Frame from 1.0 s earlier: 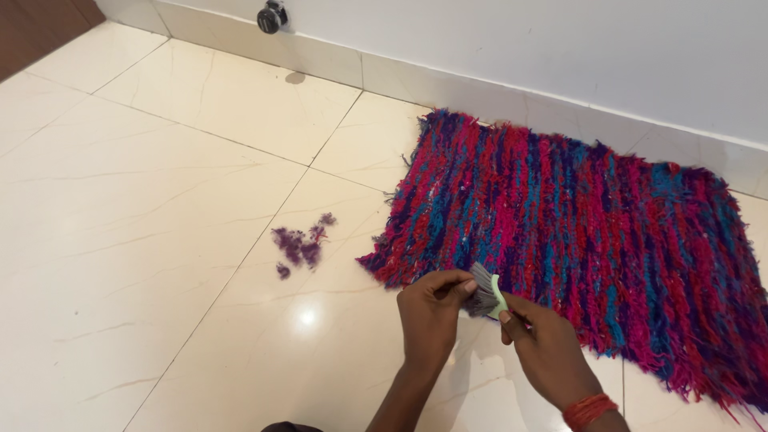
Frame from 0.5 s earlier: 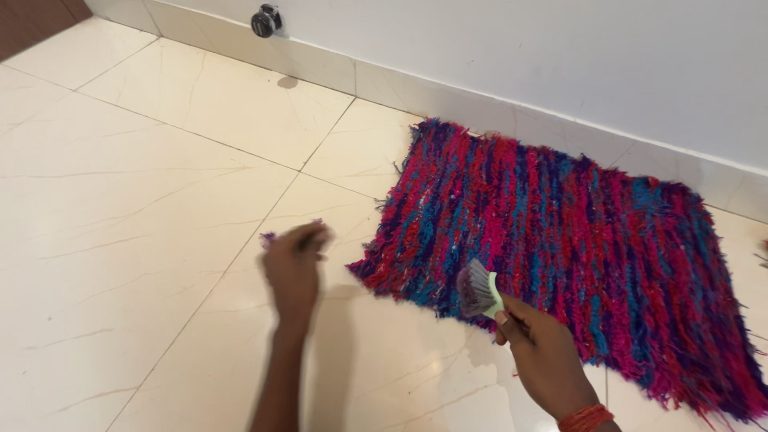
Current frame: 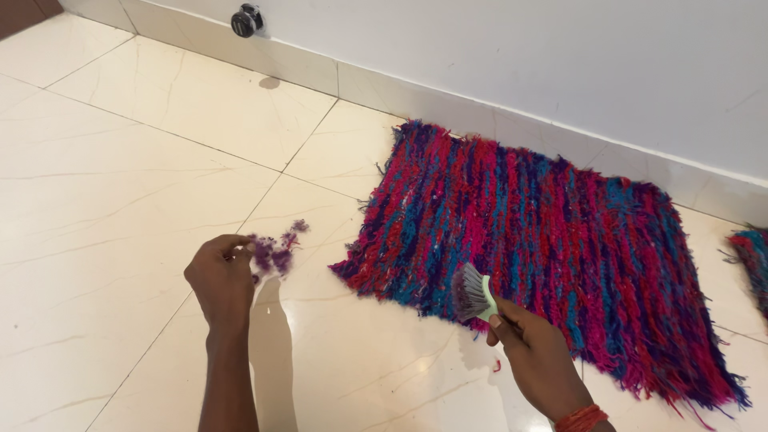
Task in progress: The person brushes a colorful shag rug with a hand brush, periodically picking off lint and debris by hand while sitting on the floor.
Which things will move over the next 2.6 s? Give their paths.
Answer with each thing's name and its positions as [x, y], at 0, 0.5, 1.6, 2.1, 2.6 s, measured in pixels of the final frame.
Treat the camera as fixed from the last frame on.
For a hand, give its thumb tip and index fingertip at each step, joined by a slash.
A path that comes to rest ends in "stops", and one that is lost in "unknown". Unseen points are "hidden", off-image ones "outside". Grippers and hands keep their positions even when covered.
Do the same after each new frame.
pale green hand brush with grey bristles: [479, 296] [489, 310] [524, 344] [481, 317] [468, 315]
left hand: [246, 245]/[244, 238] [473, 305]/[472, 292] [231, 276]/[215, 256] [460, 316]/[461, 303] [348, 254]/[351, 259]
right hand: [492, 318]/[487, 302] [500, 331]/[490, 313] [536, 362]/[534, 357] [490, 338]/[486, 323] [478, 338]/[476, 323]

